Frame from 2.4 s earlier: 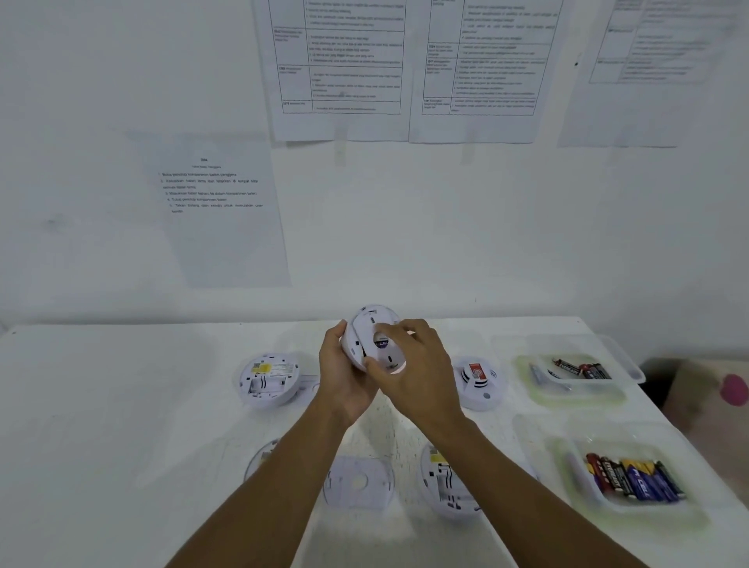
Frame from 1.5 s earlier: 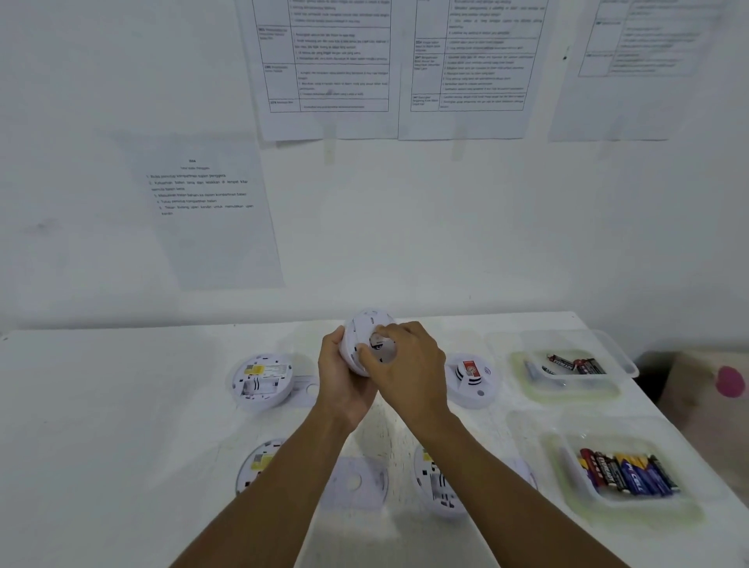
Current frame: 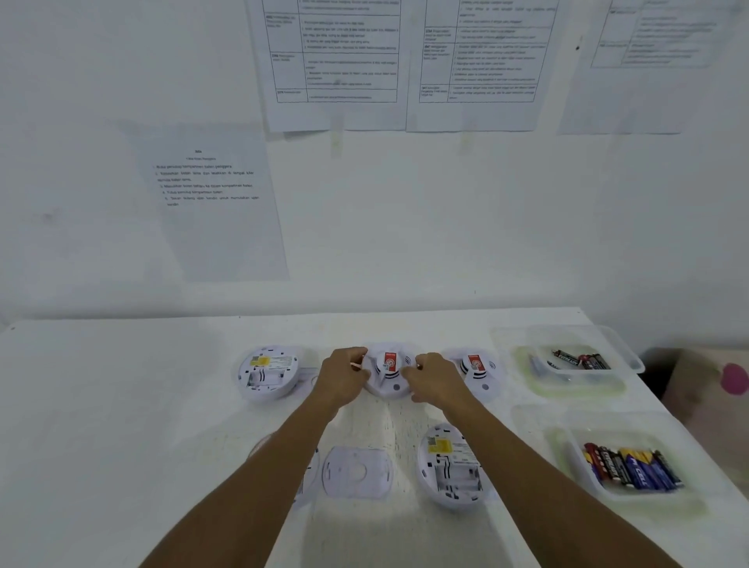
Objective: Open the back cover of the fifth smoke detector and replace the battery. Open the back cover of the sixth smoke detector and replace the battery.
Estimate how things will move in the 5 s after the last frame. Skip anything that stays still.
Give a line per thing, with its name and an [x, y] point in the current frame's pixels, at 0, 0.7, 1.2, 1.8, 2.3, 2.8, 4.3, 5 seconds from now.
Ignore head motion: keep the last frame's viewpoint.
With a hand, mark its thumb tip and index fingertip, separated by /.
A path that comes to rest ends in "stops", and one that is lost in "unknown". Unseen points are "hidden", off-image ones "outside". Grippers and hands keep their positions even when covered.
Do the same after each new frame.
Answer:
white round smoke detector: [268, 372] [268, 372] [254, 368] [255, 348] [399, 347] [511, 347] [513, 324] [520, 329]
left hand: [365, 373]/[373, 360] [329, 365]/[319, 336] [290, 395]/[266, 345] [249, 335]/[290, 333] [370, 320]/[407, 321] [458, 327]/[488, 331] [463, 312]/[484, 305] [469, 315]/[489, 306]
right hand: [404, 368]/[409, 379] [379, 370]/[371, 363] [302, 372]/[305, 361] [303, 351]/[310, 332] [437, 342]/[431, 333] [577, 363]/[569, 359] [542, 362]/[515, 338] [567, 356]/[563, 349]

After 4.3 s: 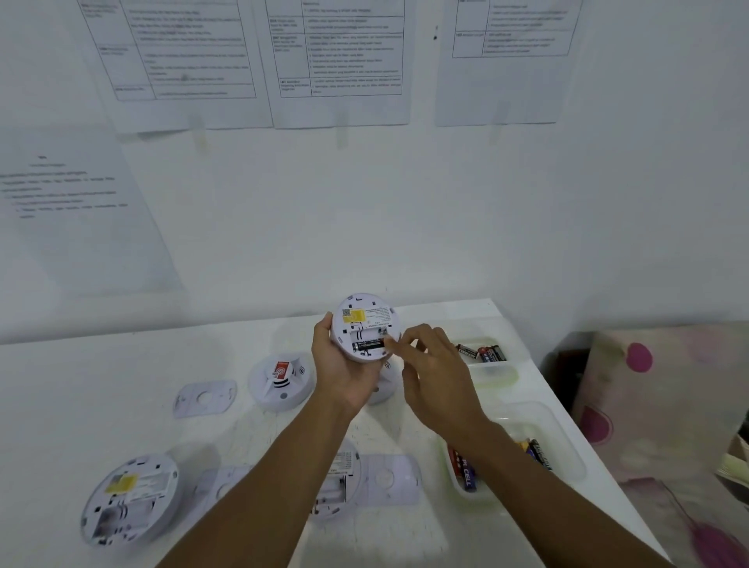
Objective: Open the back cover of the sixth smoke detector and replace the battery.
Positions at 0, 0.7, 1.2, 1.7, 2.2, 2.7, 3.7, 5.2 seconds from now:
white round smoke detector: [364, 327] [373, 333] [378, 331] [372, 334] [370, 334] [318, 343] [99, 368] [116, 366]
white plastic back cover: [205, 398] [205, 398] [205, 398] [205, 398] [205, 398] [205, 398] [193, 396] [108, 366]
black AA battery: hidden [460, 347] [434, 317] [380, 344] [377, 342] [321, 353] [321, 353] hidden
left hand: [339, 316]/[368, 306] [348, 317]/[374, 306] [354, 314]/[381, 303] [349, 319]/[383, 316] [344, 320]/[372, 311] [294, 330]/[326, 317] [67, 356]/[111, 341] [80, 354]/[134, 346]
right hand: [415, 362]/[388, 339] [463, 350]/[459, 344] [436, 317]/[424, 305] [377, 344]/[367, 337] [356, 345]/[394, 314] [340, 349]/[344, 324] [188, 394]/[198, 387] [67, 370]/[105, 349]

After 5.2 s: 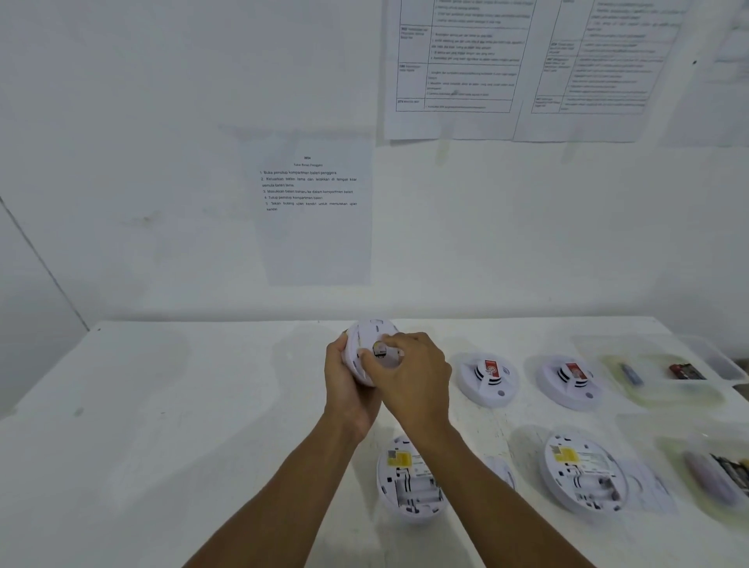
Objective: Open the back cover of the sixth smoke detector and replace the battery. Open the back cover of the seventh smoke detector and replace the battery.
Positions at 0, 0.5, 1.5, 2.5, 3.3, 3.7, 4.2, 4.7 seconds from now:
white round smoke detector: [372, 350] [387, 352] [397, 382] stops
white round smoke detector: [412, 478] [412, 478] [412, 478] [430, 487] [540, 435] [620, 390] [620, 371] [613, 363]
left hand: [354, 336]/[384, 333] [340, 324]/[378, 318] [368, 390]/[370, 373] [404, 471]/[407, 454] [508, 401]/[547, 400] [595, 362]/[623, 366] [593, 347]/[627, 350] [590, 338]/[615, 343]
right hand: [364, 350]/[379, 334] [399, 340]/[399, 340] [421, 391]/[417, 380] [462, 481]/[449, 452] [591, 426]/[582, 409] [698, 360]/[687, 351] [688, 371]/[682, 363] [679, 352]/[676, 344]

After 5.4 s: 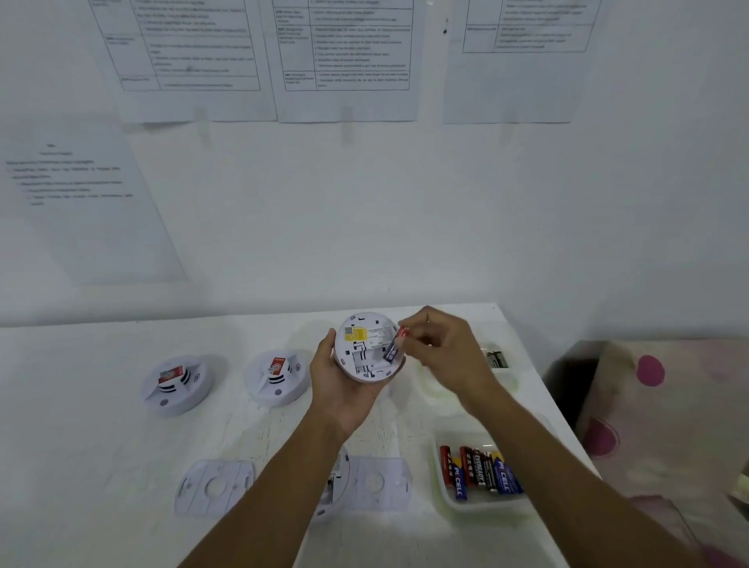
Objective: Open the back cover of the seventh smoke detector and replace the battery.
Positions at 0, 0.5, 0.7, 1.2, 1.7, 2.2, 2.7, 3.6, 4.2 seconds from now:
white round smoke detector: [369, 347] [358, 341] [355, 338] [348, 343] [352, 346] [358, 346] [348, 352] [349, 353] [235, 389]
dark blue and red AA battery: [394, 344] [357, 357] [354, 354] [346, 369] stops
blue and yellow AA battery: hidden hidden hidden [435, 355] [446, 363] [368, 341] [345, 362] [344, 365] [223, 407]
left hand: [339, 330]/[374, 324] [327, 326]/[361, 318] [323, 325]/[357, 317] [319, 327]/[351, 320] [325, 328]/[358, 323] [328, 330]/[364, 324] [318, 337]/[356, 334] [316, 339]/[355, 332] [189, 375]/[233, 367]
right hand: [397, 343]/[401, 336] [393, 365]/[379, 346] [405, 371]/[374, 347] [434, 364]/[439, 356] [443, 360]/[445, 353] [372, 342]/[374, 334] [339, 361]/[339, 355] [346, 366]/[370, 349] [255, 405]/[274, 393]

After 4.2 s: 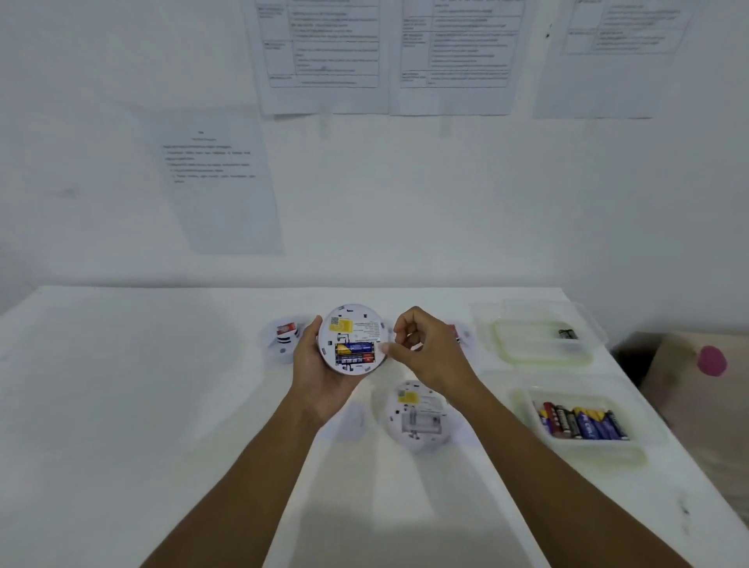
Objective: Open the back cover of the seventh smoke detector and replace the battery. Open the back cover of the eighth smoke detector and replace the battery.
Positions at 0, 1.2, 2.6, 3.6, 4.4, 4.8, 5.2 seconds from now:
white round smoke detector: [353, 338] [270, 385] [290, 383] [304, 410] [298, 412] stops
white round smoke detector: [419, 415] [419, 415] [419, 415] [419, 415] [419, 415] [425, 404] [461, 350]
white plastic back cover: [348, 422] [265, 380] hidden hidden hidden hidden hidden
left hand: [326, 321]/[364, 316] [241, 362]/[277, 353] [244, 351]/[284, 349] [265, 411]/[276, 413] [349, 386]/[354, 373] [397, 397]/[406, 388] [433, 331]/[464, 331]
right hand: [384, 346]/[399, 338] [284, 365]/[285, 354] [293, 370]/[303, 366] [323, 411]/[323, 405] [424, 404]/[417, 398] [447, 405]/[452, 387] [494, 354]/[489, 336]

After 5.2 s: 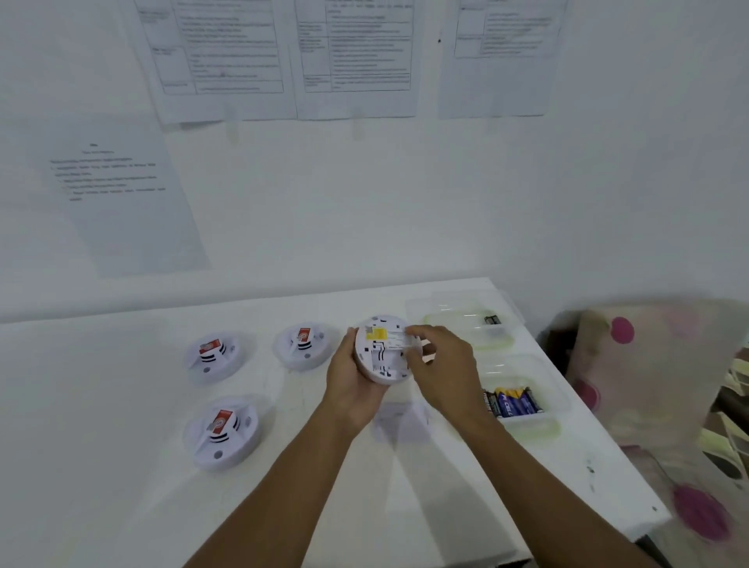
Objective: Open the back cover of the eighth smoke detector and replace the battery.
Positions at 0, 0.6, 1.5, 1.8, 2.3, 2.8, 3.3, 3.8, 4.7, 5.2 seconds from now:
white round smoke detector: [385, 348] [422, 313] [413, 306] [409, 306] [405, 306] [400, 304] [393, 308] [389, 308] [386, 318] [372, 354]
black AA battery with red end: [489, 320] [494, 321] [425, 303] [407, 323] [400, 330] [391, 336] stops
black AA battery: [496, 320] [496, 320] [496, 320] [496, 320] [496, 320] [496, 320] [473, 323] [436, 293] [390, 327] [373, 364]
left hand: [354, 332]/[386, 329] [391, 298]/[421, 295] [383, 293]/[414, 290] [377, 292]/[409, 290] [376, 293]/[404, 286] [373, 291]/[399, 286] [368, 294]/[396, 291] [362, 294]/[390, 291] [356, 305]/[386, 300] [343, 337]/[376, 331]
right hand: [411, 348]/[406, 331] [501, 317]/[503, 315] [435, 296]/[438, 285] [424, 312]/[429, 305] [451, 336]/[428, 315] [493, 310]/[487, 303] [475, 321]/[476, 311] [435, 292]/[434, 284] [376, 327]/[410, 294] [384, 361]/[383, 328]

